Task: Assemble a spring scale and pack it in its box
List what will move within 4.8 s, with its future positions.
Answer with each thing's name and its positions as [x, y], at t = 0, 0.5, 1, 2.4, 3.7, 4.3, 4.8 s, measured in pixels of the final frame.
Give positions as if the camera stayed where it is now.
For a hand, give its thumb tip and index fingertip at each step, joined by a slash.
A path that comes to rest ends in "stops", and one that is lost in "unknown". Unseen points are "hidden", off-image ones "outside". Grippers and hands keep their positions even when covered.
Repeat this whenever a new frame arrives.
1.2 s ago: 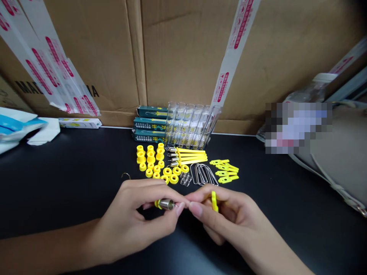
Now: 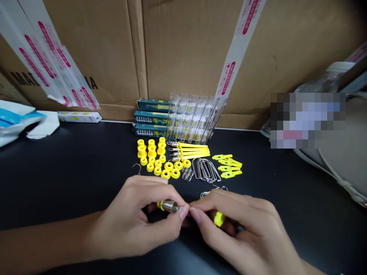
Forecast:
yellow scale rod with spring and hook: [165, 205] [166, 206] [165, 206] [177, 201] [179, 209] [179, 212] [180, 212]
flat yellow slotted plastic piece: [219, 218] [220, 206] [220, 205] [225, 198] [223, 199] [224, 203] [221, 203]
left hand: [180, 208]/[185, 224] [180, 210]/[188, 226] [180, 209]/[187, 225] [191, 206]/[189, 199] [186, 209]/[183, 213] [183, 209]/[186, 214] [175, 210]/[185, 211]
right hand: [189, 211]/[186, 222] [190, 205]/[190, 230] [187, 205]/[194, 233] [192, 193]/[194, 208] [186, 201]/[197, 219] [184, 208]/[197, 219] [184, 209]/[195, 220]

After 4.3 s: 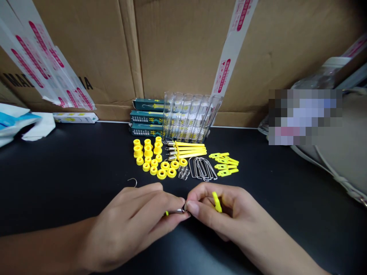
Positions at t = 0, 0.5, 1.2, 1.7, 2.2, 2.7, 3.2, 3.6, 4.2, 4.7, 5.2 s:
yellow scale rod with spring and hook: [173, 212] [174, 212] [169, 204] [166, 206] [116, 188] [118, 177] [118, 174] [120, 173] [124, 172] stops
flat yellow slotted plastic piece: [217, 202] [215, 202] [205, 187] [197, 202] [197, 202] [196, 209] [195, 216] [196, 217] [193, 204] [195, 196] [193, 200]
small metal split ring: [186, 207] [184, 206] [183, 199] [178, 199] [178, 201] [177, 207] [175, 211] [174, 207] [176, 214] hidden hidden
left hand: [177, 209]/[180, 213] [169, 209]/[180, 211] [175, 201]/[177, 204] [179, 198]/[171, 204] [176, 196]/[176, 198] [165, 202]/[167, 212] [161, 205]/[165, 218] [164, 203]/[166, 215] [160, 208]/[168, 217] [156, 215]/[164, 225] [156, 212]/[163, 225]
right hand: [177, 208]/[190, 218] [177, 209]/[189, 220] [197, 190]/[183, 176] [194, 206]/[187, 207] [192, 205]/[177, 196] [193, 212]/[177, 205] [189, 219]/[186, 219] [190, 219]/[187, 223] [192, 201]/[191, 204] [197, 204]/[186, 186] [199, 204]/[185, 191]

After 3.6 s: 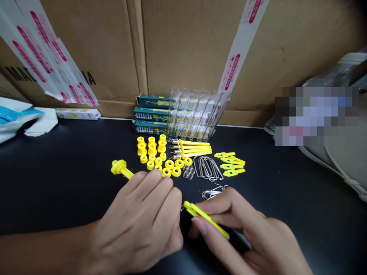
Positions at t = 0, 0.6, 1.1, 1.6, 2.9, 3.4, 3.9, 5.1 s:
yellow scale rod with spring and hook: [124, 171] [129, 170] [130, 171] [130, 170] [130, 172] [133, 171] stops
flat yellow slotted plastic piece: [205, 218] [202, 205] [203, 197] [201, 200] [192, 220] [191, 221] [197, 220] [191, 215]
left hand: [171, 203]/[172, 215] [167, 208]/[175, 217] [162, 215]/[171, 226] [163, 213]/[170, 226] [160, 220]/[175, 228] [162, 218]/[175, 225] [160, 216]/[178, 215] [169, 209]/[174, 221]
right hand: [198, 220]/[196, 225] [202, 202]/[200, 205] [205, 205]/[195, 186] [207, 204]/[194, 192] [209, 224]/[196, 226] [204, 226]/[196, 230] [191, 227]/[188, 228] [185, 233]/[185, 226]

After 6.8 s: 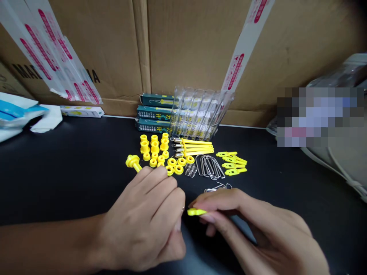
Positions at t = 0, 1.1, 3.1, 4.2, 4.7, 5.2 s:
yellow scale rod with spring and hook: [136, 165] [145, 167] [153, 170] [139, 175] [125, 167] [129, 169]
flat yellow slotted plastic piece: [197, 212] [211, 212] hidden [205, 230] [202, 222] [193, 238]
small metal split ring: hidden [190, 222] hidden [188, 227] [181, 217] [183, 241]
left hand: [166, 206]/[176, 216] [171, 214]/[176, 232] [188, 221]/[179, 233] [176, 214]/[186, 226] [163, 208]/[172, 218] [160, 229]/[162, 245]
right hand: [206, 214]/[200, 217] [225, 203]/[204, 226] unknown

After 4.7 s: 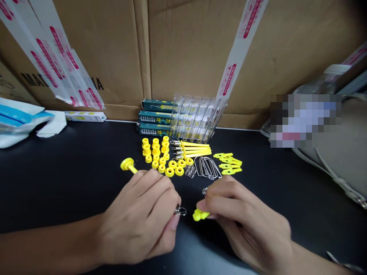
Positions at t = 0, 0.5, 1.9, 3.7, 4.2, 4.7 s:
yellow scale rod with spring and hook: [131, 168] [135, 169] [139, 170] [135, 165] [133, 177] [176, 204]
flat yellow slotted plastic piece: [201, 215] [193, 227] [201, 223] hidden [203, 197] [202, 195]
small metal split ring: [182, 212] [184, 232] [184, 237] [182, 217] [192, 201] [190, 197]
left hand: [167, 203]/[175, 213] [164, 222]/[166, 236] [164, 228]/[166, 239] [165, 210]/[167, 228] [189, 199]/[188, 201] [191, 202]/[180, 202]
right hand: [213, 205]/[197, 211] [204, 223]/[188, 223] [207, 214]/[189, 225] unknown

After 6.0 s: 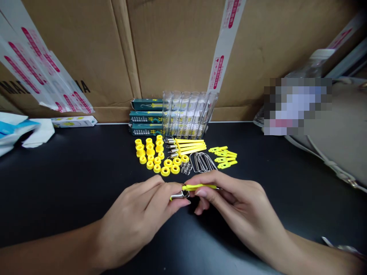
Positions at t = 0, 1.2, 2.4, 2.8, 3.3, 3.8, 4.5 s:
yellow scale rod with spring and hook: [175, 196] [180, 205] [172, 198] [174, 197] [174, 196] [163, 192] [161, 191]
flat yellow slotted plastic piece: [198, 187] [197, 197] [201, 196] [204, 188] [209, 186] [207, 178] [192, 188]
small metal split ring: [186, 193] [190, 204] [185, 194] [186, 193] [188, 189] [180, 184] [175, 183]
left hand: [186, 201]/[183, 196] [187, 206]/[174, 212] [181, 196]/[182, 194] [187, 197]/[183, 194] [192, 196]/[187, 190] [186, 190]/[178, 186] [181, 192]/[174, 188]
right hand: [197, 188]/[188, 190] [195, 196]/[190, 205] [189, 206]/[187, 203] [189, 193]/[187, 200] [191, 189]/[187, 194] [195, 181]/[185, 176] [195, 193]/[182, 190]

